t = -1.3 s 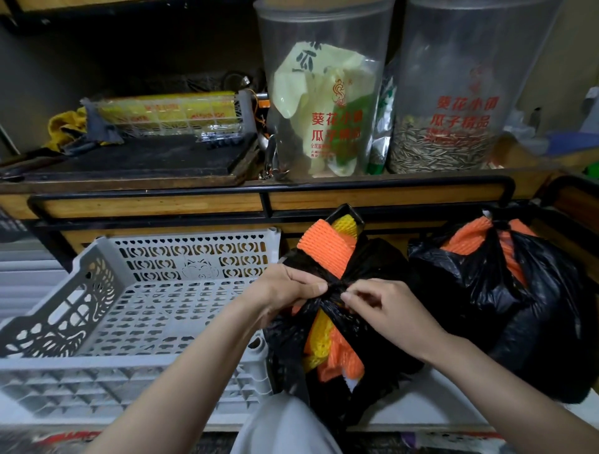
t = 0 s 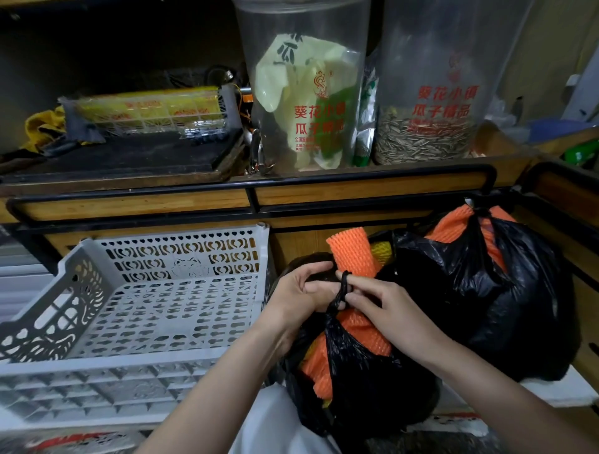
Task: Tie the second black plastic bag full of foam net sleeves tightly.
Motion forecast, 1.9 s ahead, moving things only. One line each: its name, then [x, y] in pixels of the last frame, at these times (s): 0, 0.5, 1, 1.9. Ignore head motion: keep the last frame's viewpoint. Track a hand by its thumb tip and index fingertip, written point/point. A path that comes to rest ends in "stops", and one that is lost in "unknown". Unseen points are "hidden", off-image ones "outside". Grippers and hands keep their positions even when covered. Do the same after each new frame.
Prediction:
black plastic bag of foam net sleeves: [360, 342] [359, 349] [352, 345] [336, 301]
left hand: [340, 289]/[336, 261] [330, 310]/[337, 295] [315, 289]/[329, 292] [315, 256]/[325, 253]
right hand: [342, 290]/[328, 269] [340, 305]/[334, 310] [337, 306]/[340, 315] [337, 314]/[340, 267]

